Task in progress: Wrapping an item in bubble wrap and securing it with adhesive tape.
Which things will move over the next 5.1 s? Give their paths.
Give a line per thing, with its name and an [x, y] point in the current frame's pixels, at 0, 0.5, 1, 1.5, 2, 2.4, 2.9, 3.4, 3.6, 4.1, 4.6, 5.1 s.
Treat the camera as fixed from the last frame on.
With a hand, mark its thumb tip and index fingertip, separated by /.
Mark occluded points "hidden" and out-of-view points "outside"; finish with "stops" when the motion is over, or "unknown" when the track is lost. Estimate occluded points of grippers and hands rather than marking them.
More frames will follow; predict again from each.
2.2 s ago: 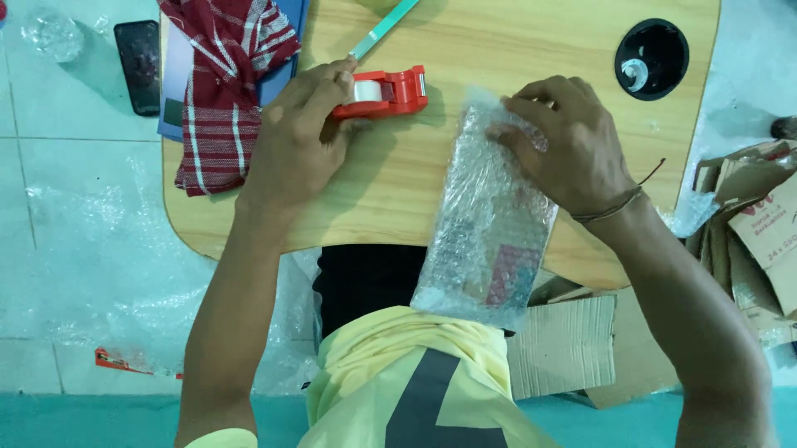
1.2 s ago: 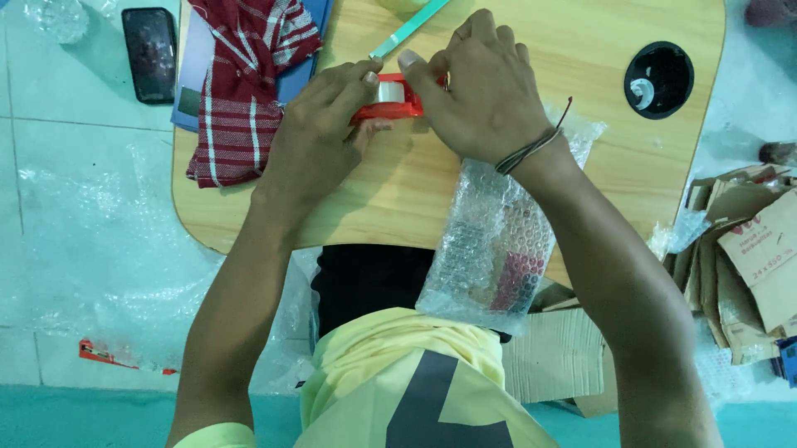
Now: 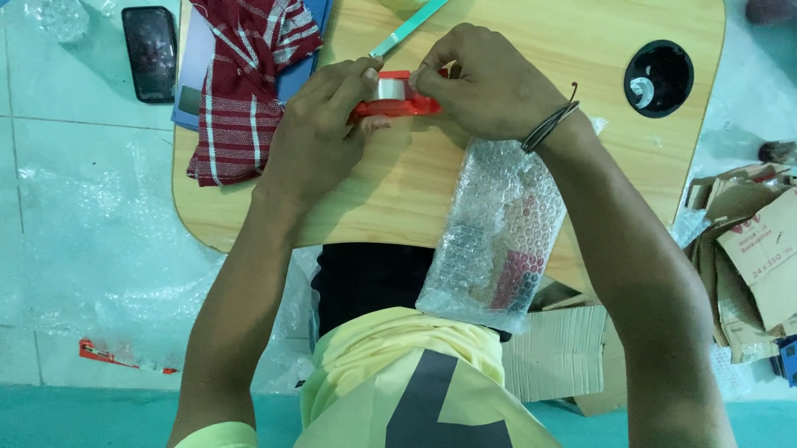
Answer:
red tape dispenser: [395, 95] [394, 90] [394, 90] [393, 90] [395, 90] [396, 89] [395, 79] [394, 73] [405, 77] [463, 92] stops
left hand: [382, 118]/[376, 74] [382, 119]/[368, 60] [387, 117]/[373, 59] [382, 118]/[372, 58] [381, 114]/[376, 57] [382, 114]/[377, 60] [375, 105]/[375, 51] [372, 102]/[371, 43] [418, 128]/[381, 4] [554, 144]/[565, 36] [515, 69]/[524, 81] [488, 67]/[493, 53]
right hand: [418, 76]/[433, 86] [445, 61]/[449, 82] [466, 74]/[451, 77] [450, 78]/[457, 87] [457, 81]/[471, 85] [452, 86]/[469, 88] [456, 82]/[474, 85] [541, 30]/[524, 37] [577, 51]/[547, 50] [561, 104]/[558, 126] [598, 31]/[589, 33] [502, 114]/[520, 94]

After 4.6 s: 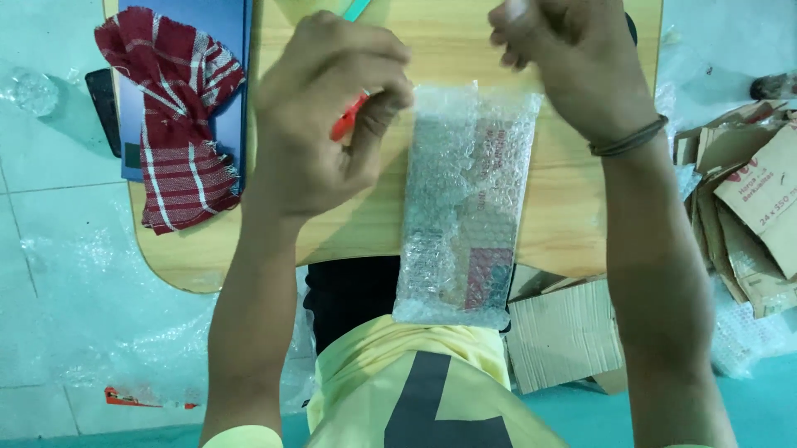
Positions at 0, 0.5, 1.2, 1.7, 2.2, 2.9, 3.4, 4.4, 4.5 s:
red tape dispenser: [349, 118] [349, 118] [349, 118] [349, 118] [349, 118] [349, 118] [349, 118] [310, 123] [318, 125]
bubble-wrapped cardboard package: [467, 207] [466, 206] [466, 211] [468, 216] [470, 219] [471, 225] [472, 227] [468, 221] [467, 218]
left hand: [403, 80]/[406, 91] [390, 81]/[388, 67] [433, 87]/[431, 84] [416, 125]/[422, 120] [417, 149]/[430, 136] [424, 157]/[428, 153] [424, 193]/[438, 187] [302, 156]/[292, 92] [310, 155]/[298, 95]
right hand: [503, 18]/[498, 22] [446, 113]/[463, 90] [454, 131]/[443, 120] [461, 132]/[449, 116] [445, 158]/[438, 122] [448, 144]/[443, 129] [447, 142]/[447, 130] [456, 172]/[458, 111] [459, 166]/[460, 107]

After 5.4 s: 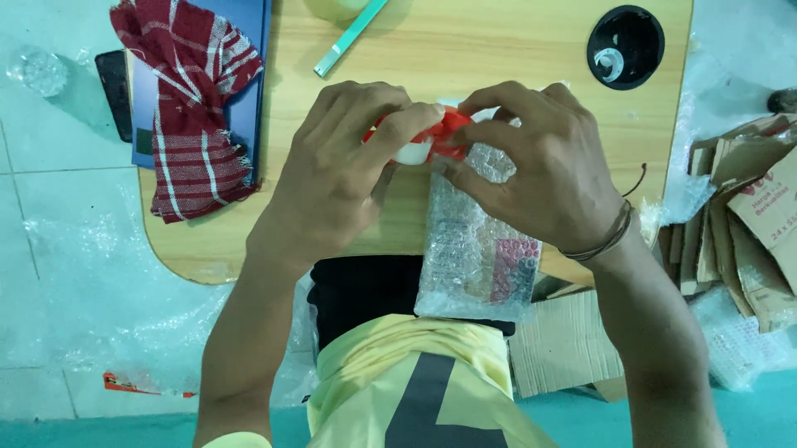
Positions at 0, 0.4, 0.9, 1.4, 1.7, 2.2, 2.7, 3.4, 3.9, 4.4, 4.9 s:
red tape dispenser: [421, 134] [418, 135] [414, 137] [422, 142] [424, 148] [437, 157] [396, 137] [361, 136] stops
left hand: [399, 156]/[435, 117] [400, 151]/[419, 111] [393, 166]/[395, 102] [390, 167]/[394, 103] [389, 173]/[401, 110] [417, 177]/[441, 173] [381, 154]/[402, 137] [432, 178]/[410, 93] [538, 123]/[530, 119] [514, 138]/[535, 114] [520, 140]/[533, 131]
right hand: [452, 164]/[457, 140] [466, 168]/[478, 166] [499, 173]/[502, 177] [504, 174]/[527, 182] [505, 177]/[528, 183] [504, 180]/[520, 185] [584, 178]/[560, 166] [584, 186]/[590, 157] [623, 147]/[693, 70] [570, 109]/[595, 65] [567, 115]/[582, 77]

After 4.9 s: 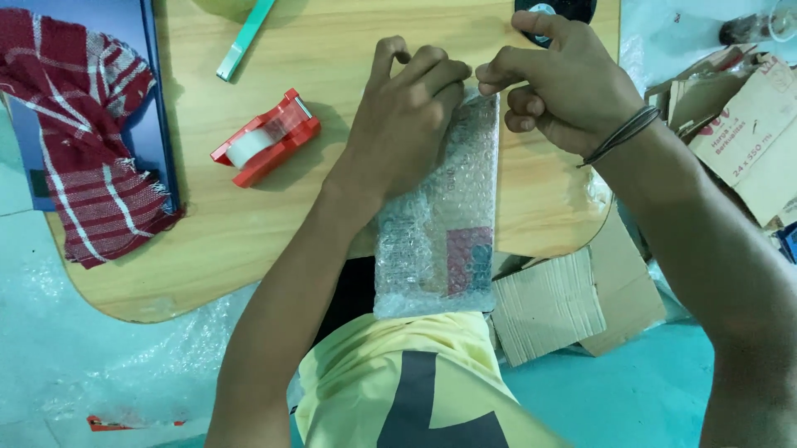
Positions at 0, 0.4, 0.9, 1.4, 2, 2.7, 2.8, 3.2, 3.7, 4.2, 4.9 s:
bubble-wrapped cardboard package: [438, 202] [436, 201] [435, 204] [436, 205] [433, 201] [432, 202] [433, 203] [430, 199] [432, 198] [438, 196] [440, 179]
left hand: [450, 105]/[463, 91] [446, 103]/[461, 96] [451, 105]/[464, 94] [451, 98]/[453, 99] [449, 110]/[449, 98] [458, 124]/[458, 96] [456, 125]/[459, 97] [457, 108]/[462, 96] [423, 62]/[454, 51] [426, 102]/[426, 98] [379, 311]/[376, 283]
right hand: [496, 66]/[512, 16] [501, 68]/[514, 26] [491, 75]/[514, 33] [483, 89]/[520, 40] [491, 97]/[519, 61] [482, 126]/[519, 107] [481, 127]/[516, 113] [484, 121]/[502, 112] [482, 123]/[508, 118] [487, 111]/[509, 122] [537, 102]/[540, 26]

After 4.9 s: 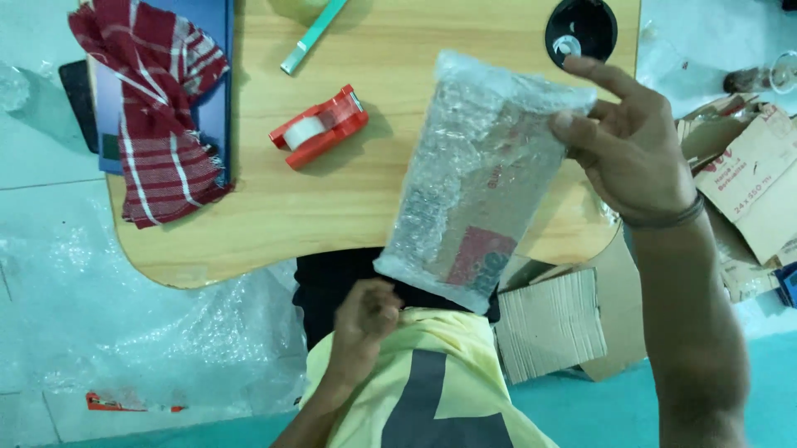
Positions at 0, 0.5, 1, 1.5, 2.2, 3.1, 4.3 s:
bubble-wrapped cardboard package: [479, 178] [485, 165] outside outside outside stops
loose bubble wrap sheet: [124, 317] [124, 317] [124, 317] [124, 317] [124, 317] [124, 317] [53, 429]
left hand: [397, 312]/[392, 288] [381, 268]/[369, 233] outside outside [418, 87]/outside [150, 366]/[126, 377] [220, 344]/[160, 349]
right hand: [564, 123]/[567, 66] [602, 139]/[610, 102] [652, 35]/[675, 23] outside outside [263, 339]/[214, 349] [153, 319]/[155, 311]

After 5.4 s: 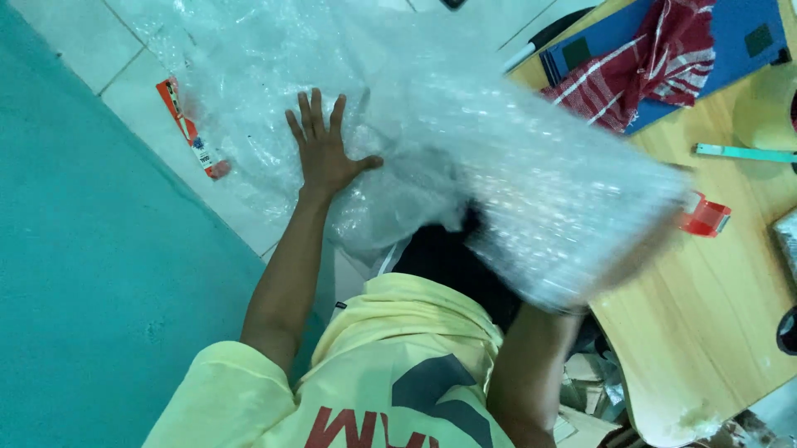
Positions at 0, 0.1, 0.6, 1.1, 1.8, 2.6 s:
loose bubble wrap sheet: [523, 156] [602, 160] [689, 195] [623, 189] [729, 291] [646, 331]
left hand: [386, 157]/[342, 94] [387, 163]/[347, 94] [501, 138]/[495, 70] [588, 139]/[602, 33] outside unknown
right hand: [577, 180]/[583, 153] [616, 193]/[621, 165] [773, 295]/[765, 265] [668, 333]/outside outside outside/[607, 439]

